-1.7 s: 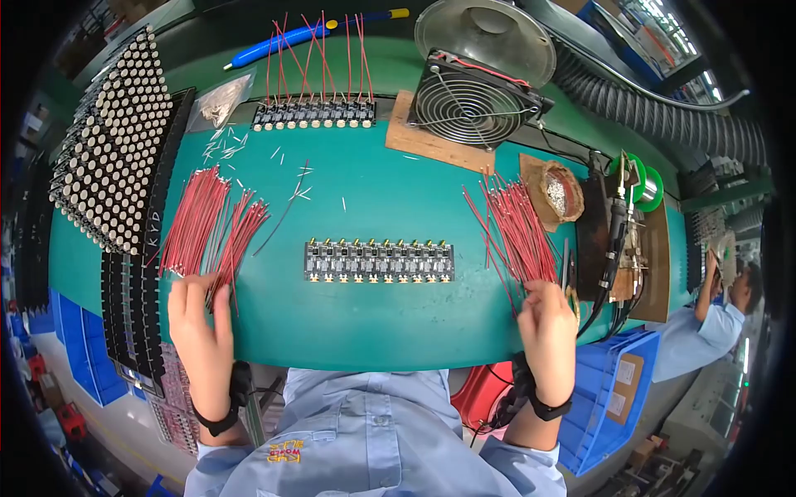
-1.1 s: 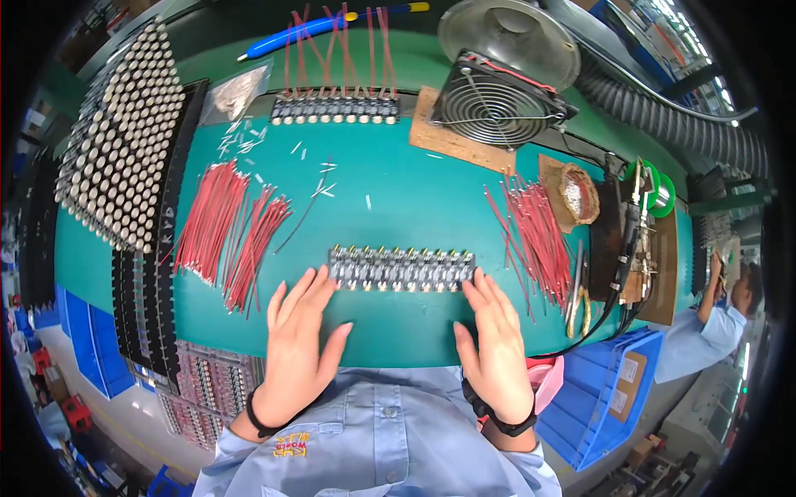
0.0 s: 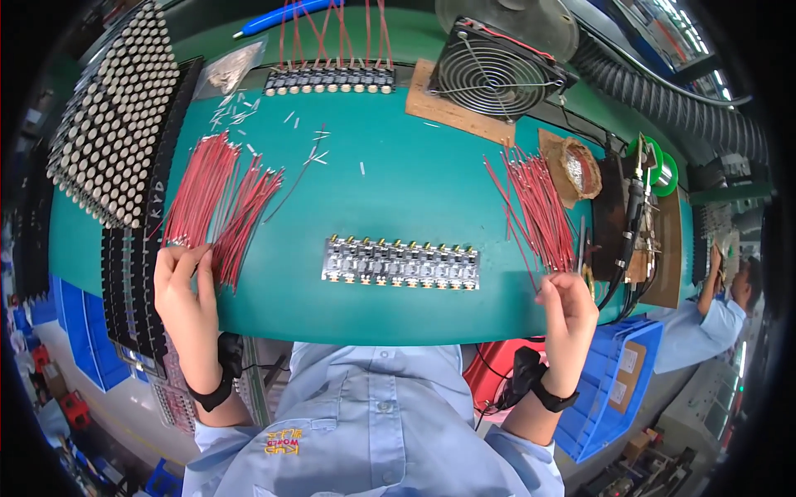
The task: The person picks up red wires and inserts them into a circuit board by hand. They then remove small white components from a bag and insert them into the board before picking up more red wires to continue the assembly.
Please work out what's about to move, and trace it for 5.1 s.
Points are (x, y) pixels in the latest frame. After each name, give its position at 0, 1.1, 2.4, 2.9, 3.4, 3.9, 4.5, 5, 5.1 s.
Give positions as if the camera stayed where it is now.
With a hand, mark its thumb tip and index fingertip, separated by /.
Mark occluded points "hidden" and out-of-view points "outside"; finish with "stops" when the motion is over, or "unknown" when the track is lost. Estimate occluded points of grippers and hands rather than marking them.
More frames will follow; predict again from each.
red wire: hidden (566, 276) (452, 182) (453, 187) (453, 184) (452, 185) (462, 201) (461, 204) (454, 211)
red wire: hidden (295, 266) (394, 182) (364, 193) (386, 185) (383, 185) (398, 187) (396, 194) (400, 206)
left hand: (206, 257)/(203, 252) (288, 268)/(289, 259) (383, 238)/(378, 227) (380, 237)/(379, 226) (389, 243)/(390, 229) (392, 236)/(389, 224) (401, 236)/(398, 222) (393, 246)/(389, 231) (391, 260)/(389, 246)
right hand: (543, 287)/(547, 283) (513, 295)/(518, 289) (429, 246)/(438, 239) (425, 245)/(433, 235) (425, 243)/(431, 232) (423, 243)/(430, 232) (423, 246)/(428, 231) (422, 254)/(426, 239) (422, 268)/(426, 254)

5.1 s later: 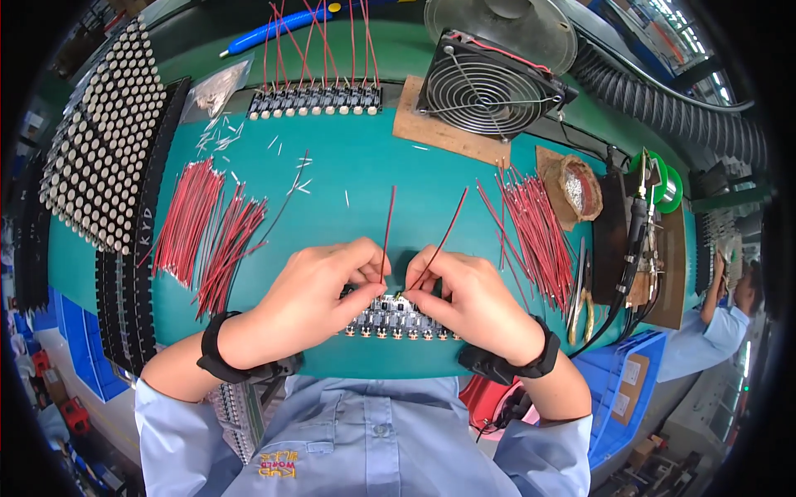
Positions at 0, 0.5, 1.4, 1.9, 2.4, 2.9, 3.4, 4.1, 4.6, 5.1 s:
black circuit board strip: (391, 317) (379, 340) (387, 359) (394, 358) (394, 358) (394, 358) (389, 361) (386, 355) (384, 349) (383, 348)
red wire: (443, 241) (462, 296) (436, 288) (430, 283) stops
red wire: (387, 236) (315, 310) (362, 316) (382, 322) (385, 316) (394, 315) (407, 327) (393, 309) (383, 297) (392, 307)
left hand: (378, 291)/(376, 277) (347, 334)/(347, 327) (373, 336)/(377, 324) (377, 338)/(381, 327) (377, 337)/(378, 330) (380, 335)/(385, 325) (378, 338)/(385, 330) (373, 332)/(378, 323) (367, 325)/(370, 315) (366, 321)/(369, 313)
right hand: (410, 299)/(415, 284) (409, 325)/(414, 318) (403, 338)/(407, 319) (421, 335)/(429, 309) (420, 336)/(429, 310) unknown

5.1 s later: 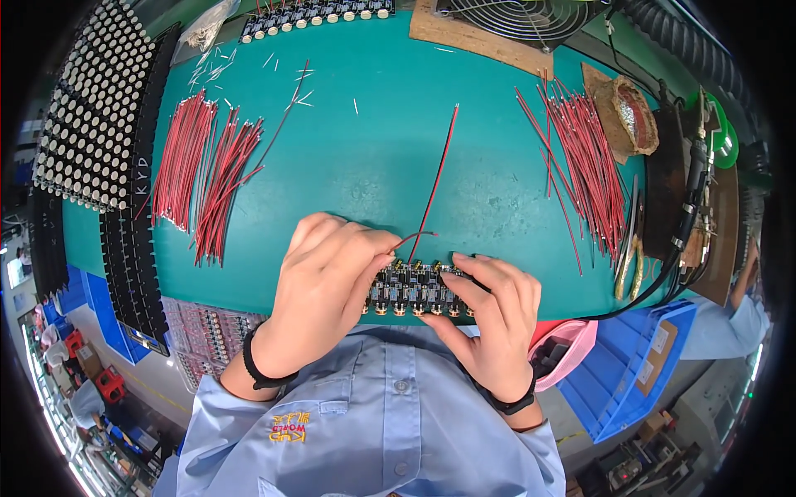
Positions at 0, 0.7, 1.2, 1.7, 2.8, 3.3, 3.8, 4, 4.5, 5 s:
red wire: (410, 237) (415, 217) stops
red wire: hidden hidden hidden (630, 246) (502, 219) (503, 212) (494, 224) (487, 225) (471, 252) (459, 237)
red wire: hidden hidden hidden hidden (197, 242) (206, 251) (203, 241) (202, 236) (205, 213) (237, 190)
left hand: (382, 257)/(384, 247) (343, 252)/(336, 215) (214, 237)/(208, 228) (197, 236)/(194, 227) (258, 257)/(253, 251) (283, 254)/(275, 248) (280, 249)/(268, 240) (289, 243)/(263, 242) (285, 232)/(265, 231) (280, 208)/(268, 207)
right hand: (431, 315)/(451, 277) (454, 312)/(482, 273) (599, 276)/(599, 256) (570, 273)/(573, 270) (450, 267)/(458, 257) (444, 262)/(453, 250) (442, 265)/(450, 257) (441, 265)/(449, 256) (443, 260)/(448, 255) (441, 244)/(446, 238)

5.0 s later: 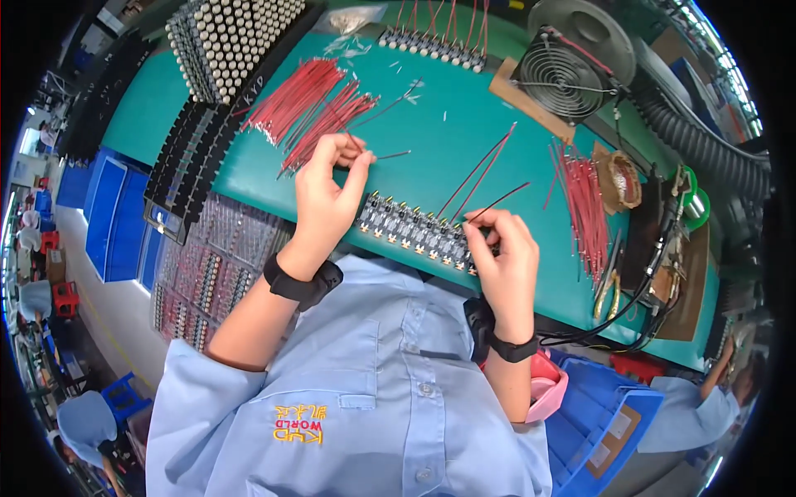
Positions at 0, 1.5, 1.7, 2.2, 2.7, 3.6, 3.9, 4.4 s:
red wire: (345, 129) (325, 178) (319, 182) (309, 183) (304, 162) (298, 150) (330, 157) (379, 168)
red wire: hidden hidden hidden hidden hidden (606, 318) (560, 269) (572, 259)
left hand: (367, 157)/(360, 151) (371, 204)/(368, 191) (372, 204)/(371, 192) (364, 200)/(364, 187) (360, 199)/(359, 189) (346, 195)/(347, 184) (377, 206)/(380, 199) (401, 211)/(400, 211)
right hand: (471, 227)/(477, 222) (551, 242)/(567, 226) (569, 239)/(586, 226) (578, 231)/(587, 221) (602, 261)/(605, 265) (570, 329)/(565, 329) (524, 269)/(529, 270) (517, 262)/(523, 264)

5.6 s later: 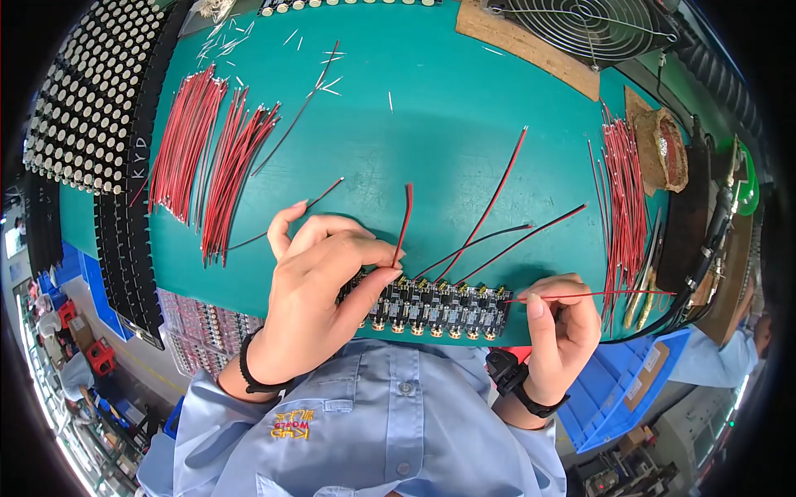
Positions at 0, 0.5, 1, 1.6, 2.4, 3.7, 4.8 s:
red wire: (404, 226) (414, 218) (423, 223) (416, 220) (406, 216) (434, 228) (434, 228)
red wire: hidden (590, 292) (591, 294) (587, 297) (580, 296) (543, 222) (521, 207)
red wire: (291, 217) (291, 217) (291, 217) (291, 217) (291, 217) (258, 221) (293, 250)

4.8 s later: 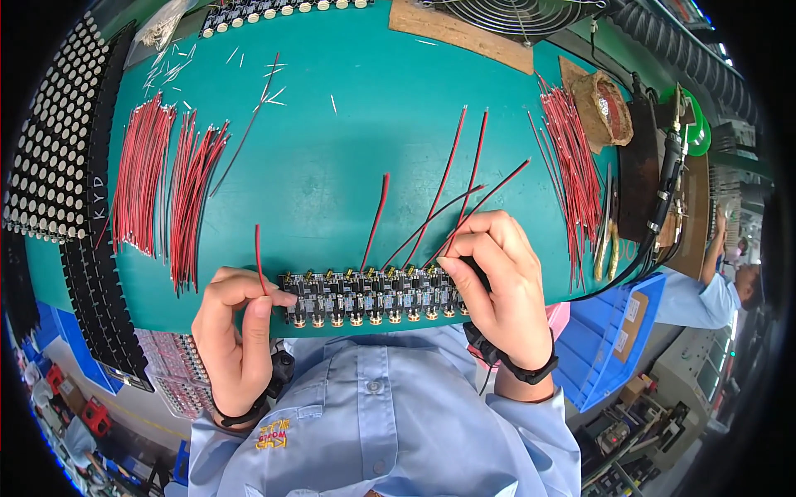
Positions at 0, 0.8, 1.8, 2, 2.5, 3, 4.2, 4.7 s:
red wire: (471, 184) hidden (504, 206) stops
red wire: (260, 263) (196, 309) (320, 196) (313, 195) (333, 184) (334, 185) (290, 192) (290, 192)
left hand: (260, 295)/(261, 291) (231, 294)/(217, 290) (327, 274)/(325, 266) (327, 270)/(328, 262) (335, 266)/(333, 258) (333, 263)/(331, 255) (242, 268)/(227, 251) (191, 248)/(175, 239)

